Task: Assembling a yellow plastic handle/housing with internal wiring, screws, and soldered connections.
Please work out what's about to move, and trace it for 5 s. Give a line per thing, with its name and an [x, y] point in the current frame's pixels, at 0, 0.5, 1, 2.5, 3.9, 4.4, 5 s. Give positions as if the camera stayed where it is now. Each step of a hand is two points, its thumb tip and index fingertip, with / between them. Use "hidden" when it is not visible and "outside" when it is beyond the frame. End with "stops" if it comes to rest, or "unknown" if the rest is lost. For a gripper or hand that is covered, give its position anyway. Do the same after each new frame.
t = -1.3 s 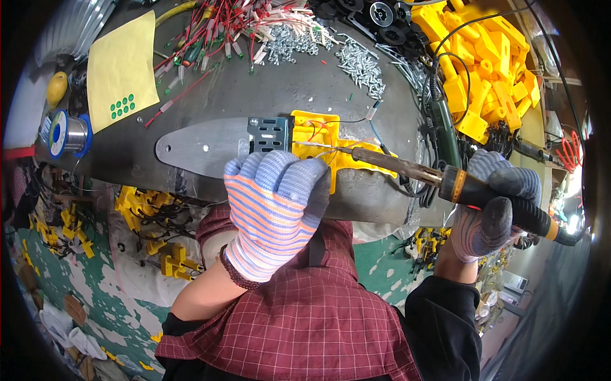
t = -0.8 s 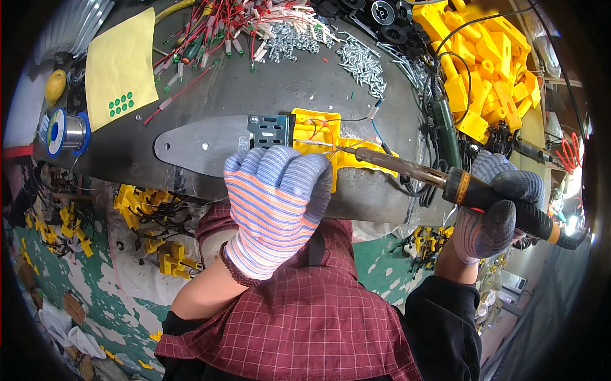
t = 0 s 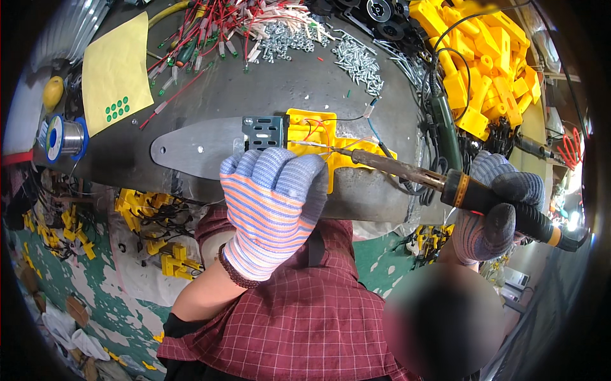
soldering iron with black and orange handle: [458, 189] [513, 167] [505, 145] [498, 125] [500, 128] [513, 95] outside
thin piece of solder wire: [307, 144] [335, 123] [364, 103] [365, 88] [366, 92] hidden hidden
left hand: [315, 180]/[318, 162] [277, 95]/[272, 81] [340, 109]/[331, 97] [350, 95]/[343, 85] [349, 99]/[340, 87] [167, 134]/[160, 134] [262, 237]/[268, 228]
right hand: [502, 211]/[502, 184] [549, 204]/[544, 175] [541, 181]/[534, 162] [532, 159]/[531, 145] [527, 159]/[528, 147] [535, 121]/[532, 116] [389, 7]/outside

